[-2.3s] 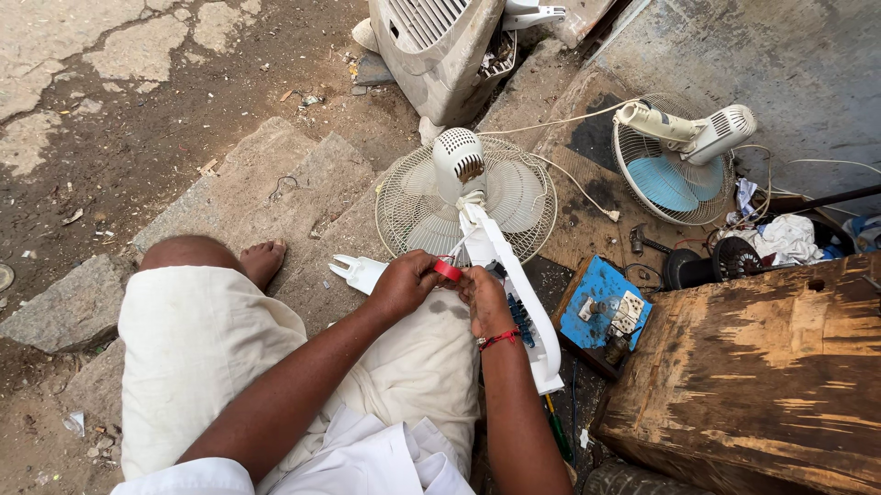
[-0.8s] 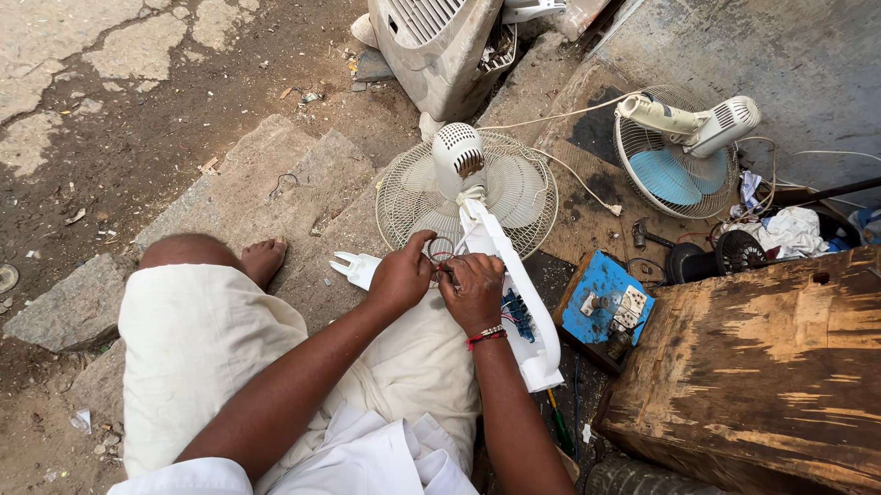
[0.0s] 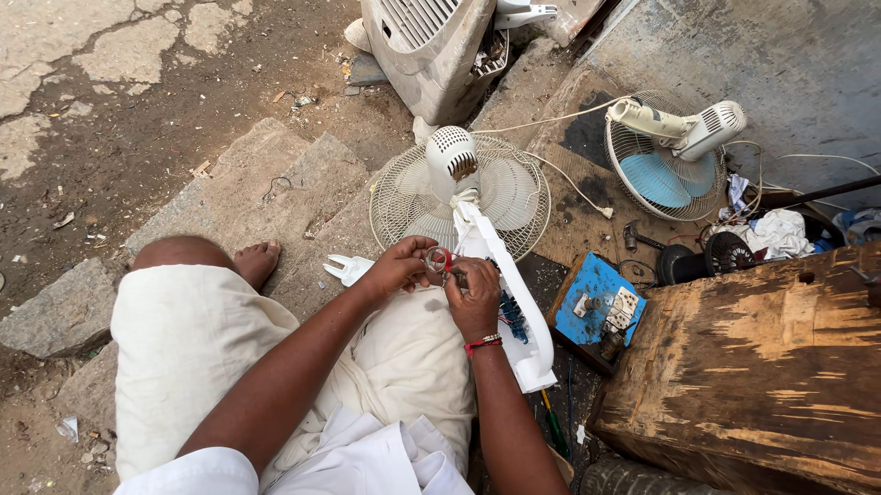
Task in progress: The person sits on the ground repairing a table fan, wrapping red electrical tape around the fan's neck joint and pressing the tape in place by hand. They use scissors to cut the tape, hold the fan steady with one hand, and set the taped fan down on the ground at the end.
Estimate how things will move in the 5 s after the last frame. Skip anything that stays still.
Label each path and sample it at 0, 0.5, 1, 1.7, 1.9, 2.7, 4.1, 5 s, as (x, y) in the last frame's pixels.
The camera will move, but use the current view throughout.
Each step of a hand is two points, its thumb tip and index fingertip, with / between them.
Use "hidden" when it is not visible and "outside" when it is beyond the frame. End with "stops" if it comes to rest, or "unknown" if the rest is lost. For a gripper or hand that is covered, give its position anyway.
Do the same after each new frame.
red electrical tape roll: (438, 260) (435, 256) (435, 257) (433, 257) (442, 255) (434, 264) (443, 268) (445, 285)
left hand: (427, 266)/(439, 244) (423, 231)/(443, 243) (432, 242)/(443, 241) (427, 239)/(430, 233) (433, 248)/(434, 240) (429, 255)/(427, 258) (434, 254)/(432, 250) (435, 271)/(432, 268)
right hand: (453, 276)/(456, 269) (452, 273)/(455, 267) (449, 268)/(452, 262) (449, 266)/(451, 261) (449, 266)/(452, 261) (444, 269)/(449, 264) (444, 262)/(440, 264) (442, 276)/(439, 274)

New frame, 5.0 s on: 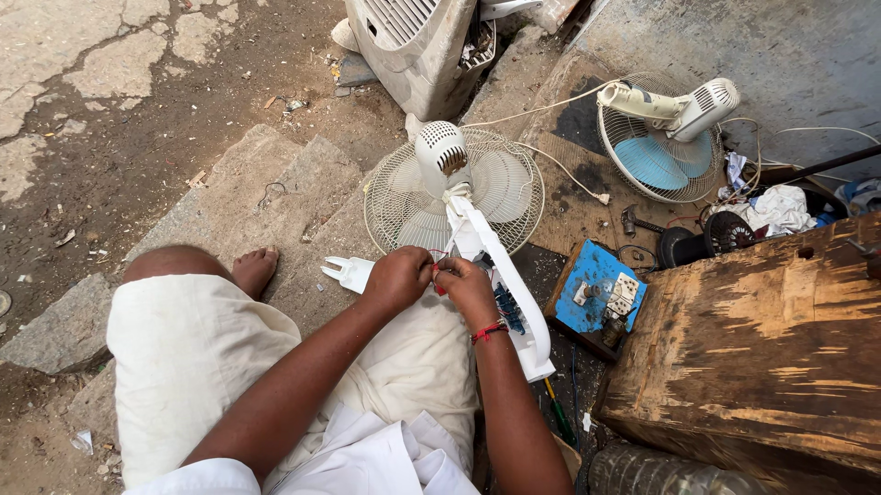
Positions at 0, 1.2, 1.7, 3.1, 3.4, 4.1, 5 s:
red electrical tape roll: (439, 282) (437, 293) (438, 296) (443, 295) (443, 296) (449, 287) (452, 308)
left hand: (428, 269)/(425, 266) (428, 271)/(423, 270) (427, 271)/(422, 268) (432, 272)/(435, 268) (433, 277)/(435, 274) (444, 274)/(438, 279) (441, 291)/(441, 292)
right hand: (436, 273)/(433, 272) (433, 276)/(429, 276) (433, 278)/(427, 280) (438, 278)/(434, 282) (437, 282)/(434, 284) (446, 285)/(448, 278) (512, 425)/(507, 417)

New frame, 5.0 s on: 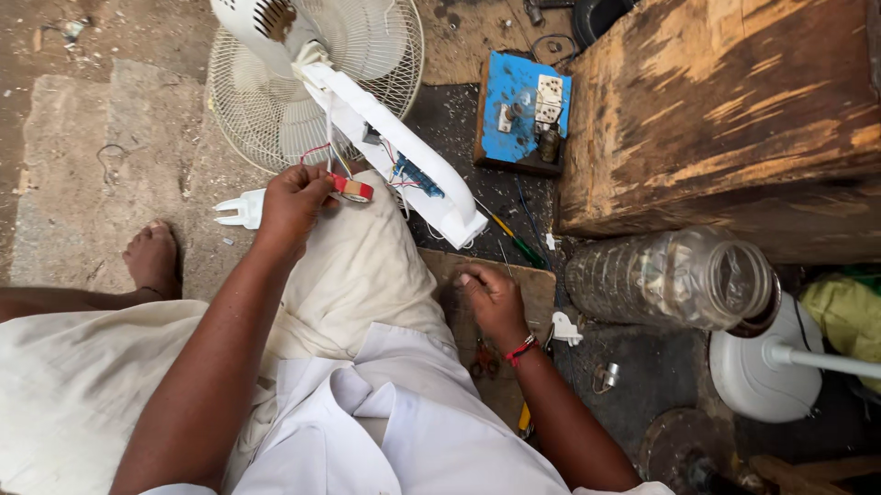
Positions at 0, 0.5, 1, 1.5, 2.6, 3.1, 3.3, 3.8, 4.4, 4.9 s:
red electrical tape roll: (355, 191) (351, 199) (355, 197) (352, 189) (362, 174) (372, 165) (374, 164) (370, 169) (367, 163) (363, 162)
orange-handled scissors: (483, 357) (483, 357) (483, 355) (470, 348) (349, 242) (344, 209) (342, 201) stops
left hand: (332, 179)/(335, 180) (325, 182)/(328, 185) (326, 186)/(326, 186) (322, 176)/(325, 178) (328, 164)/(329, 167) (346, 149)/(347, 155) (346, 147)/(346, 155) (344, 151)/(344, 160) stops
right hand: (464, 277)/(458, 271) (528, 322)/(536, 316) (480, 360)/(491, 362) (472, 359)/(464, 348) (357, 264)/(350, 251) (350, 228)/(344, 221) (345, 217)/(339, 210) (340, 208)/(338, 203) stops

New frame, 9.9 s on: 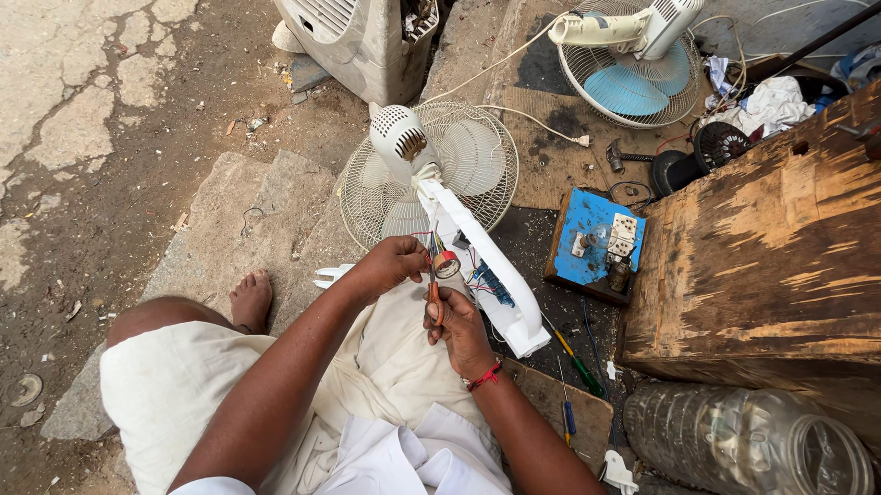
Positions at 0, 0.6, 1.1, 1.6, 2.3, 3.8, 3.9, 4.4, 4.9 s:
red electrical tape roll: (446, 264) (448, 265) (435, 264) (434, 268) (412, 273) (506, 417) (537, 422) (532, 448) hidden
orange-handled scissors: (434, 290) (434, 292) (438, 346) (438, 398) stops
left hand: (428, 262)/(428, 266) (431, 262)/(430, 267) (424, 258)/(425, 261) (420, 260)/(422, 261) (408, 265)/(410, 267) (420, 279)/(419, 278) (423, 281)/(422, 280) (431, 286)/(431, 283) (427, 274)/(428, 271)
right hand: (433, 305)/(427, 299) (436, 301)/(426, 300) (434, 365)/(440, 350) (455, 414)/(453, 405) (422, 271)/(418, 254) (522, 412)/(515, 408) (546, 414)/(540, 407) (546, 425)/(544, 417) (444, 317)/(442, 306)

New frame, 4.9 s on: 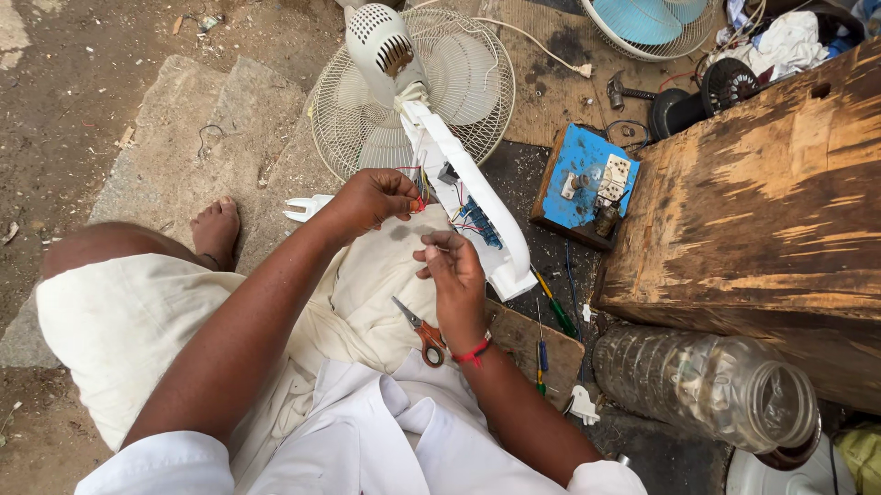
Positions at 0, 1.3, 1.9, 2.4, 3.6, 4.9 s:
right hand: (431, 250)/(429, 238) (428, 207)/(426, 207) (440, 198)/(434, 193) (420, 202)/(420, 193) (417, 199)/(414, 187) (414, 206)/(415, 206)

